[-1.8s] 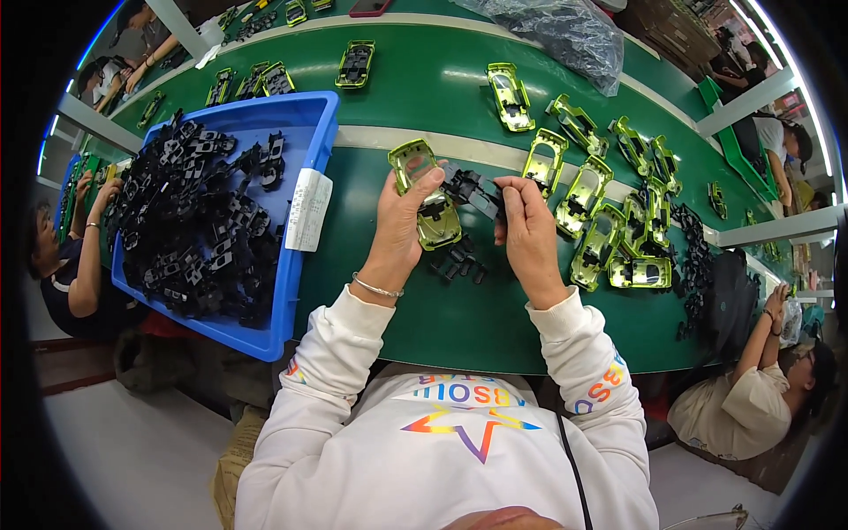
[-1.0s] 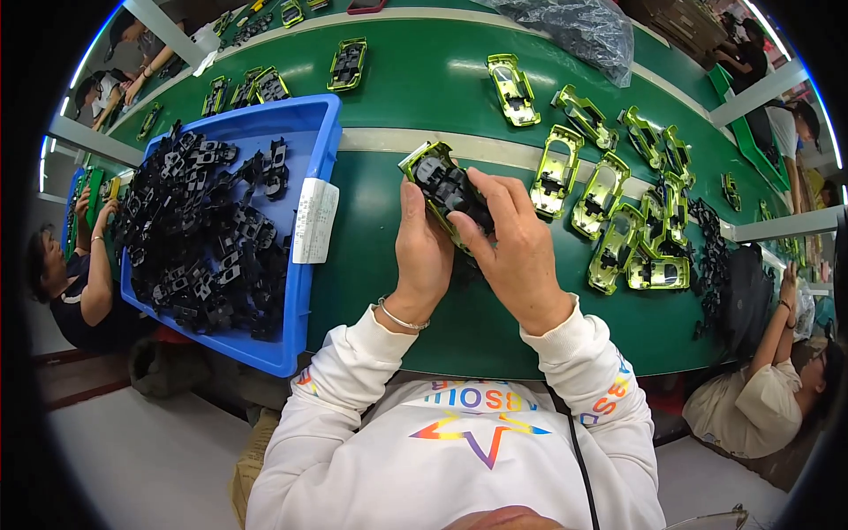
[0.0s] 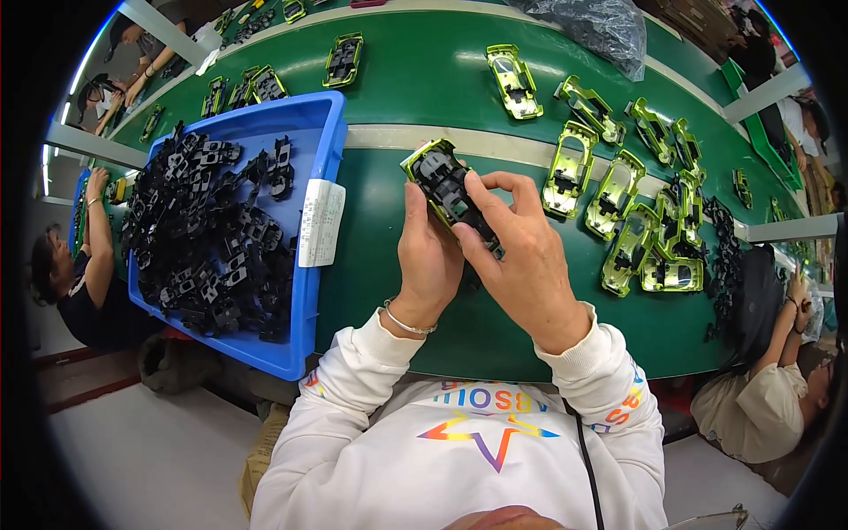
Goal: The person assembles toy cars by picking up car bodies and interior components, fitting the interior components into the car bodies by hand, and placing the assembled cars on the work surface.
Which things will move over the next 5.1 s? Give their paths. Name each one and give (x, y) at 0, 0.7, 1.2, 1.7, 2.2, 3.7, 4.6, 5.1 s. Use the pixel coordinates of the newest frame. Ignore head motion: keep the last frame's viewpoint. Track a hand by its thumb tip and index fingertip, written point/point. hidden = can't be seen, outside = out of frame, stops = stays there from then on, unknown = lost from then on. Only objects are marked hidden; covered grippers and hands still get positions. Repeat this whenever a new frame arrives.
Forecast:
lime green car body: (448, 196) (456, 197) (466, 210) (432, 185) (454, 202) (464, 207) (384, 61) (366, 61)
black car interior: (452, 193) (457, 186) (463, 184) (429, 175) (451, 191) (460, 189) (386, 58) (366, 59)
small black seat piece: hidden hidden hidden (539, 271) (518, 242) (463, 204) hidden hidden
left hand: (402, 186)/(453, 164) (407, 184)/(453, 159) (465, 204)/(467, 168) (437, 175)/(430, 136) (440, 193)/(449, 140) (456, 217)/(452, 154) (373, 53)/(367, 51) (445, 64)/(430, 56)
right hand: (464, 228)/(474, 181) (466, 234)/(459, 195) (483, 225)/(471, 202) (548, 287)/(548, 265) (538, 239)/(525, 217) (476, 208)/(482, 193) (533, 277)/(532, 259) (504, 306)/(505, 281)

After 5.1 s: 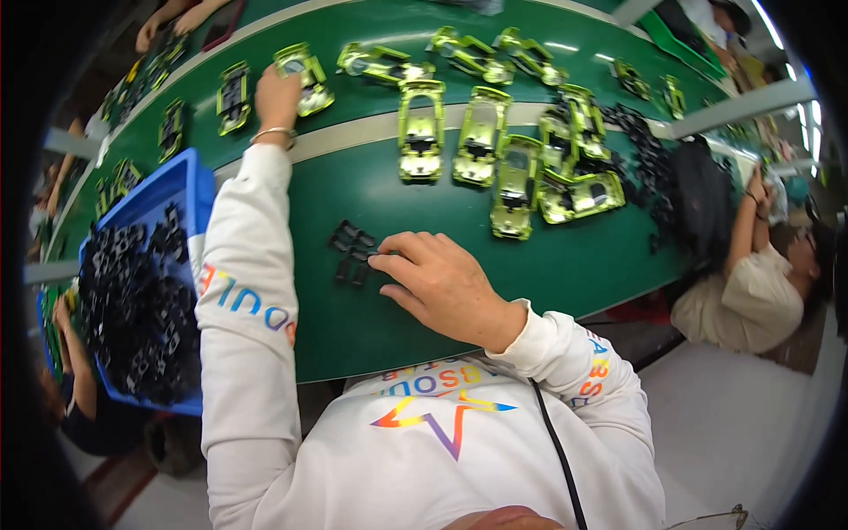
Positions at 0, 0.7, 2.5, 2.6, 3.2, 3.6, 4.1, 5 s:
lime green car body: (306, 78) (184, 273) (195, 251) (196, 252) (222, 259) (245, 224) (222, 251) (207, 246)
black car interior: hidden hidden hidden hidden (251, 182) (356, 178) (373, 180) (283, 218)
black car interior: hidden hidden hidden hidden hidden hidden (428, 136) (428, 160)
black car interior: hidden hidden hidden hidden (258, 242) (403, 221) stops
left hand: (295, 72)/(282, 69) (287, 197)/(279, 178) (261, 285)/(254, 261) (261, 287)/(253, 262) (281, 193)/(281, 176) (279, 181)/(279, 166) (250, 186)/(279, 170) (227, 208)/(273, 170)
right hand: (392, 291)/(380, 267) (207, 317)/(156, 275) (204, 349)/(189, 341) (202, 349)/(188, 341) (252, 215)/(251, 174) (379, 191)/(383, 185) (397, 173)/(406, 167) (316, 253)/(281, 198)

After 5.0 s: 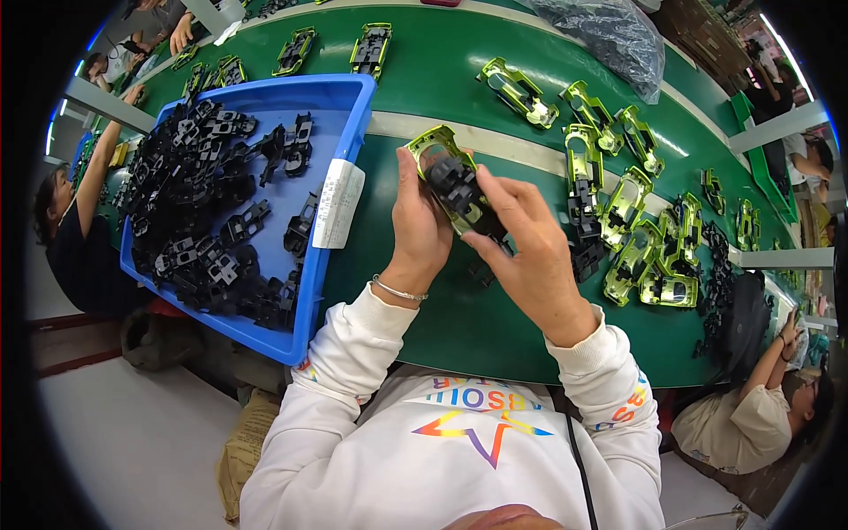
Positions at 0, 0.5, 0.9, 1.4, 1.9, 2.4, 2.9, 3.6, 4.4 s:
lime green car body: (450, 183) (455, 177) (462, 179) (476, 189) (458, 178) (455, 176) (465, 182) (475, 185) (429, 86)
black car interior: (462, 195) (454, 171) (459, 165) (471, 165) (455, 165) (453, 166) (464, 172) (475, 172) (426, 82)
small black seat piece: (496, 242) (496, 242) (496, 242) (496, 242) (496, 242) (489, 233) (463, 172) (474, 174) hidden
left hand: (393, 153)/(451, 145) (396, 157)/(455, 147) (398, 155)/(455, 135) (441, 166)/(465, 139) (448, 164)/(448, 130) (454, 161)/(458, 138) (439, 153)/(468, 143) (466, 183)/(473, 140) (414, 78)/(412, 68)
right hand: (472, 241)/(479, 178) (460, 229)/(466, 176) (470, 231)/(463, 183) (498, 226)/(473, 184) (535, 211)/(530, 176) (504, 232)/(497, 223) (486, 178)/(484, 167) (494, 183)/(505, 151) (550, 216)/(550, 186)

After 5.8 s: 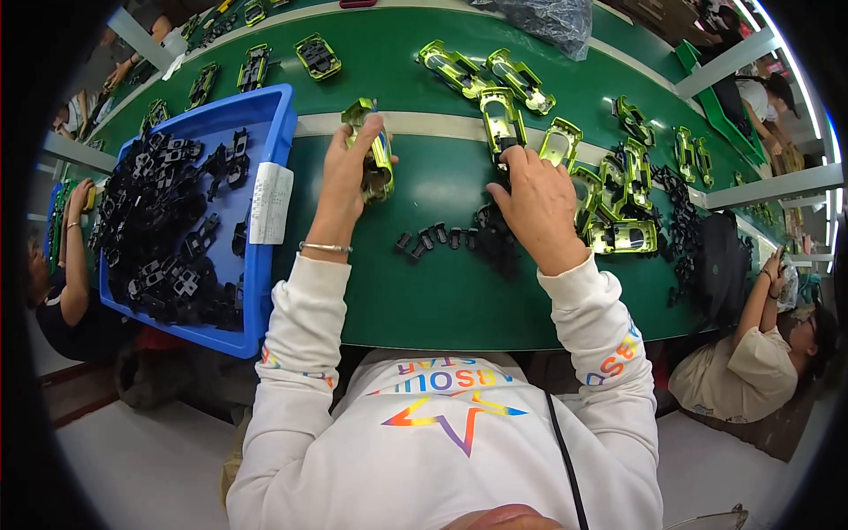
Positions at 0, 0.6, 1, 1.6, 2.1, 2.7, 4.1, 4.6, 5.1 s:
lime green car body: (370, 151) (393, 179) (392, 187) (385, 164) (388, 162) (390, 159) (382, 154) (400, 165) (403, 164)
black car interior: (509, 159) (431, 151) (436, 182) (455, 134) (392, 154) (391, 154) (379, 146) (399, 158) (400, 153)
small black seat piece: (464, 238) (464, 238) (464, 238) (464, 238) hidden hidden (455, 233) (395, 154) (399, 158)
left hand: (375, 116)/(370, 118) (399, 147)/(411, 143) (405, 159)/(424, 158) (368, 147)/(389, 134) (361, 149)/(393, 123) (363, 152)/(393, 127) (391, 155)/(374, 114) (382, 158)/(396, 121) (395, 165)/(405, 125)
right hand: (494, 187)/(511, 164) (440, 172)/(456, 120) (470, 210)/(453, 179) (479, 186)/(471, 135) (416, 198)/(416, 146) (412, 202)/(409, 152) (464, 238)/(464, 227) (423, 156)/(419, 145) (427, 170)/(409, 154)

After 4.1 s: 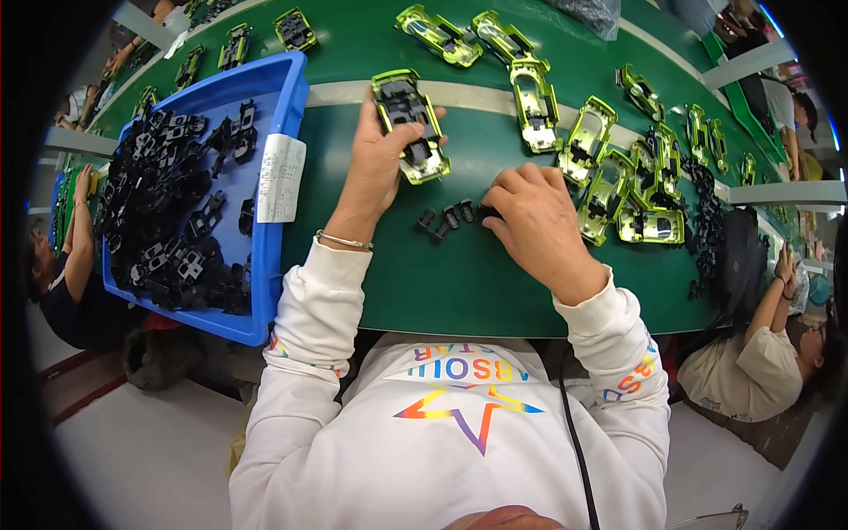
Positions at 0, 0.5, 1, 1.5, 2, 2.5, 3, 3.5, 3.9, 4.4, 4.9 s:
lime green car body: (409, 126) (429, 137) (431, 134) (432, 135) (427, 130) (348, 35) (329, 27) stops
lime green car body: (439, 36) (439, 36) (439, 36) (439, 36) (439, 36) (439, 36) (431, 26) (453, 59) (442, 130) (406, 106) (416, 106)
black car interior: (407, 117) (427, 129) (427, 121) (430, 120) (426, 117) (348, 32) (329, 25) stops
black car interior: (529, 217) (529, 217) (529, 217) (529, 217) (529, 217) (529, 217) (529, 217) (529, 217) (502, 166) (428, 116) (422, 117)
small black seat piece: (486, 213) (427, 124) (430, 129) (434, 128) (428, 125) hidden hidden hidden hidden hidden hidden
left hand: (419, 127)/(401, 83) (410, 130)/(425, 91) (425, 138)/(435, 96) (427, 141)/(436, 95) (419, 129)/(417, 88) (329, 25)/(319, 22) (415, 42)/(379, 32) (414, 63)/(411, 54) (402, 122)/(433, 103) (394, 121)/(426, 106) (390, 125)/(433, 111)
right hand: (494, 219)/(496, 208) (457, 130)/(454, 118) (459, 145)/(442, 127) (456, 139)/(459, 105) (460, 134)/(467, 102) (526, 181)/(521, 155) (563, 177)/(563, 154) (574, 220)/(553, 185) (524, 200)/(528, 145) (433, 144)/(448, 101) (432, 160)/(438, 111)

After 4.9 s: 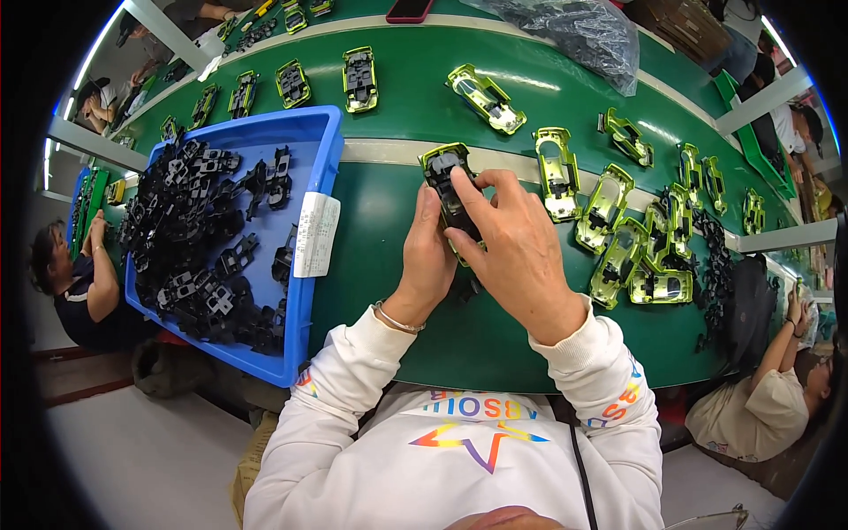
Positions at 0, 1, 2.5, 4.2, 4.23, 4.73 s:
lime green car body: (452, 199) (441, 192) (458, 205) (470, 109) stops
lime green car body: (485, 99) (485, 99) (485, 99) (424, 202) (424, 203) (435, 211)
black car interior: (452, 185) (438, 178) (458, 191) (469, 108) stops
black car interior: (545, 298) (545, 298) (545, 298) (545, 298) (545, 298) (524, 273)
small black seat piece: (483, 282) (483, 282) (460, 196) hidden hidden hidden
left hand: (421, 191)/(462, 179) (440, 183)/(440, 158) (456, 208)/(452, 165) (389, 167)/(420, 162) (387, 170)/(420, 165) (401, 172)/(434, 164)
right hand: (460, 231)/(467, 184) (503, 274)/(500, 258) (476, 208)/(484, 167) (513, 200)/(524, 172) (515, 238)/(527, 204) (551, 276)/(552, 256)

